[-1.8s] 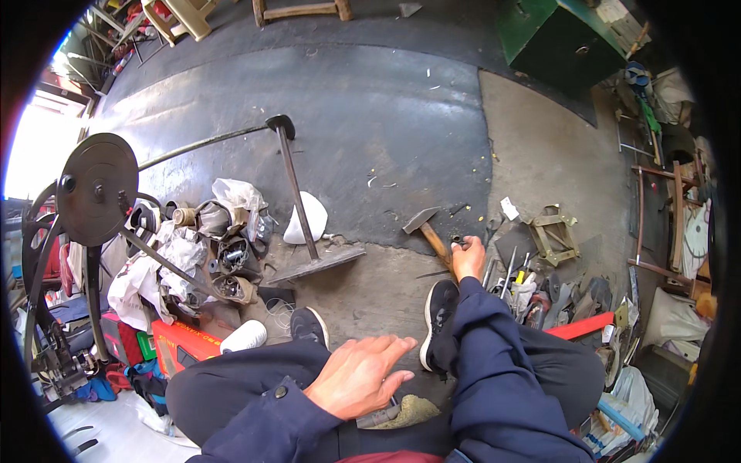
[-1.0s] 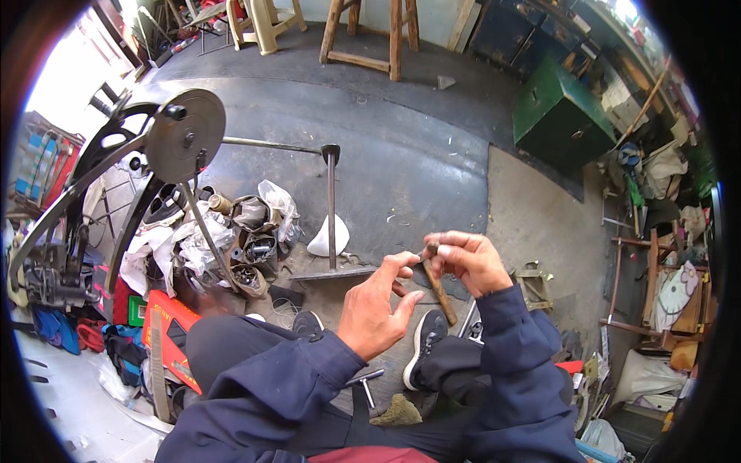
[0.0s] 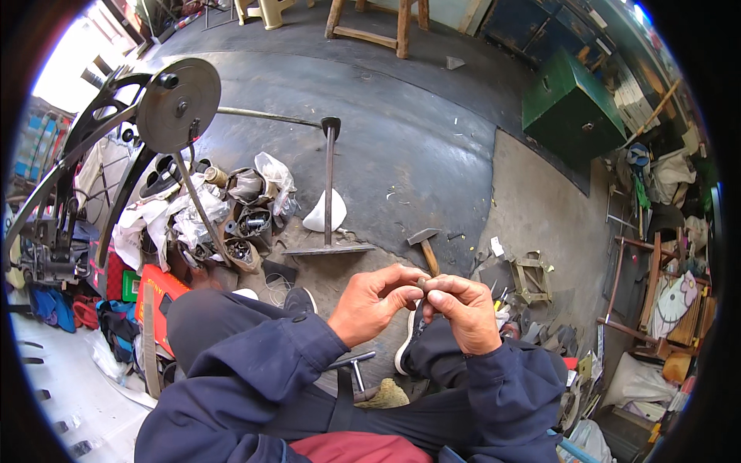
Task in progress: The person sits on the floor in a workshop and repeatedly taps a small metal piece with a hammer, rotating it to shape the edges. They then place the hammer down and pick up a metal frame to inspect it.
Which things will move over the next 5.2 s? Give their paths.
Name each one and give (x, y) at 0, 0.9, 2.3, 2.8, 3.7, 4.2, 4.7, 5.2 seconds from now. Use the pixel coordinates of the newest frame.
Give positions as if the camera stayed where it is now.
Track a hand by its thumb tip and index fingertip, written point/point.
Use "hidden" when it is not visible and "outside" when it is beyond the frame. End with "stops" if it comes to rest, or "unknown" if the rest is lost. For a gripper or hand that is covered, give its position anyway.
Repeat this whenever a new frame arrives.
small metal ring: (424, 285) (415, 285) (385, 283) (406, 292) (399, 291) (398, 297) (405, 283) (413, 285)
hammer with wooden handle: (430, 255) (430, 255) (430, 255) (430, 255) (429, 259) (427, 259) (477, 207) (469, 312)
iron cobbler's last on a stand: (329, 189) (329, 189) (323, 184) (362, 212) (413, 277) stops
left hand: (419, 292)/(427, 278) (401, 280)/(420, 287) (381, 291)/(394, 276) (402, 300)/(408, 281) (395, 302)/(400, 281) (392, 307)/(400, 286) (404, 295)/(409, 275) (408, 292)/(415, 278)
right hand: (434, 294)/(424, 286) (413, 300)/(422, 272) (327, 220)/(347, 202) (362, 244)/(365, 260) (417, 280)/(432, 265) (432, 278)/(436, 278) (481, 240)/(480, 235) (453, 326)/(450, 304)

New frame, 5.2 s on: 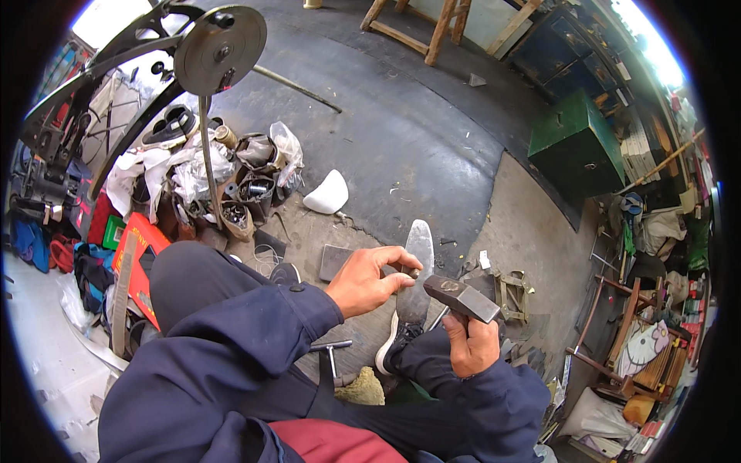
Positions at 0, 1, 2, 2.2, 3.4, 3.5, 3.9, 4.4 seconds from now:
hammer with wooden handle: (463, 308) (455, 291) (475, 296) (456, 287) (478, 302) (472, 297) (468, 294) (482, 302)
right hand: (449, 317)/(449, 296) (437, 300)/(438, 283) (451, 296)/(455, 277) (438, 297)/(439, 278) (443, 295)/(444, 277) (436, 296)/(437, 278) (436, 295)/(438, 275) (440, 296)/(442, 275)

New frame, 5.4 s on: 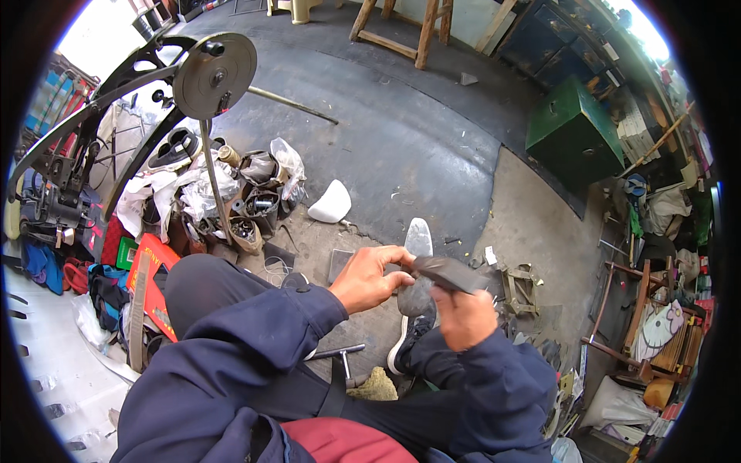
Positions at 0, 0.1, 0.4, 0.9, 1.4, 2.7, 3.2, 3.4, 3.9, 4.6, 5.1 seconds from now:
small metal ring: (413, 273) (408, 273) (408, 272) (414, 272) (396, 244) (403, 272) (406, 276) (408, 273) (398, 275) (406, 276) (399, 274)
hammer with wooden handle: (452, 281) (442, 281) (441, 283) (459, 272) (461, 276) (439, 280) (441, 283) (444, 283) (434, 283) (456, 282) (432, 284)
left hand: (407, 281)/(414, 268) (408, 280)/(414, 267) (407, 280)/(413, 267) (406, 279)/(414, 266) (381, 240)/(405, 247) (403, 280)/(404, 260) (408, 286)/(408, 264) (404, 285)/(409, 265) (399, 285)/(406, 262) (404, 289)/(407, 271) (405, 286)/(407, 270)
right hand: (437, 291)/(438, 273) (433, 292)/(436, 275) (432, 294)/(435, 275) (441, 283)/(445, 269) (430, 281)/(440, 257) (416, 275)/(410, 275) (419, 280)/(414, 281) (425, 280)/(420, 277) (427, 298)/(428, 279) (440, 292)/(444, 270) (429, 296)/(432, 276)

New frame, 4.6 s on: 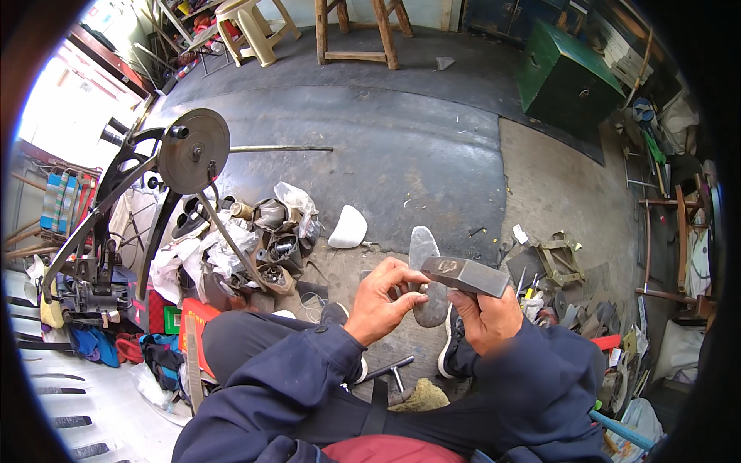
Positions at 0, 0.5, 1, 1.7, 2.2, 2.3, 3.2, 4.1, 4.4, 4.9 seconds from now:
small metal ring: (423, 287) (415, 287) (423, 286) (420, 283) (405, 279) (406, 281) (417, 292) (421, 292) stops
hammer with wooden handle: (467, 284) (445, 290) (458, 286) (469, 271) (466, 279) (461, 279) stops
left hand: (423, 299)/(421, 282) (424, 297)/(421, 281) (425, 298)/(422, 282) (423, 293)/(424, 274) (394, 285)/(414, 269) (396, 286)/(414, 270) (416, 302)/(421, 281) (420, 305)/(426, 282) stops
right hand: (452, 298)/(452, 274) (445, 303)/(443, 283) (446, 299)/(449, 281) (455, 286)/(453, 265) (442, 283)/(437, 276) (438, 281)/(429, 278) (431, 286)/(434, 277) (430, 294)/(436, 276) stops

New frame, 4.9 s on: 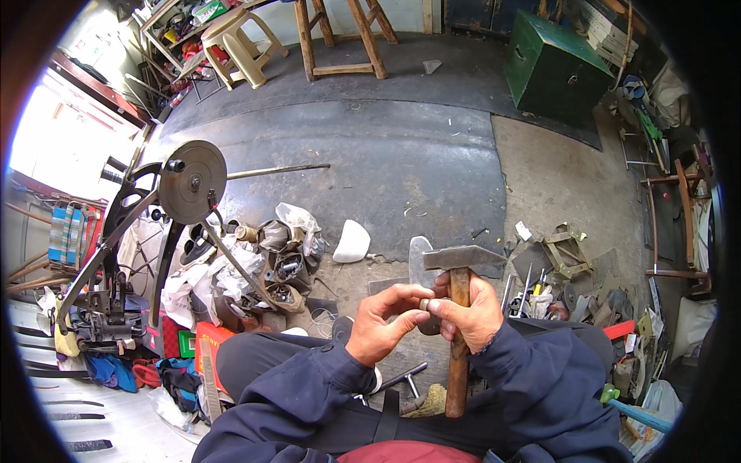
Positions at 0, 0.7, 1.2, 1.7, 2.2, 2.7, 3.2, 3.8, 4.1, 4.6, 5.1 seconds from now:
right hand: (432, 302)/(437, 284) (430, 309)/(436, 286) (429, 310)/(434, 286) (428, 312)/(434, 287) (429, 312)/(434, 287) (430, 312)/(434, 288) (430, 313)/(434, 287) (433, 310)/(437, 288) (444, 298)/(444, 280) (446, 317)/(441, 300) (447, 312)/(445, 294)

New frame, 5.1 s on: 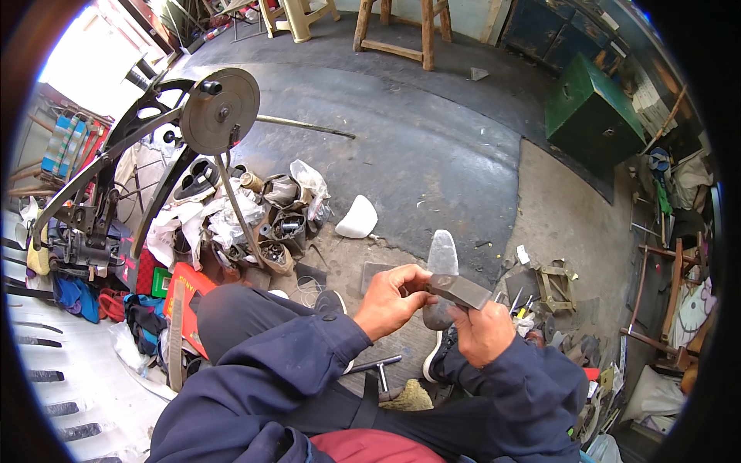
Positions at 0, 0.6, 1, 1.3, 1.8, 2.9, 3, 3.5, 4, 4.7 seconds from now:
small metal ring: (428, 289) (434, 290) (435, 293) (438, 301) (440, 299) (437, 288) (439, 288) (431, 284) (436, 286) (442, 302)
hammer with wooden handle: (459, 297) (473, 307) (485, 291) (472, 295) (472, 298) (473, 299) (483, 301) (466, 297) (486, 290) (471, 297)
right hand: (455, 310)/(457, 293) (454, 312)/(457, 298) (461, 295)/(465, 279) (443, 305)/(451, 285) (442, 304)/(454, 277) (463, 311)/(463, 294) (464, 310)/(465, 292) (460, 308)/(461, 292) (467, 294)/(467, 281) (444, 311)/(450, 280)

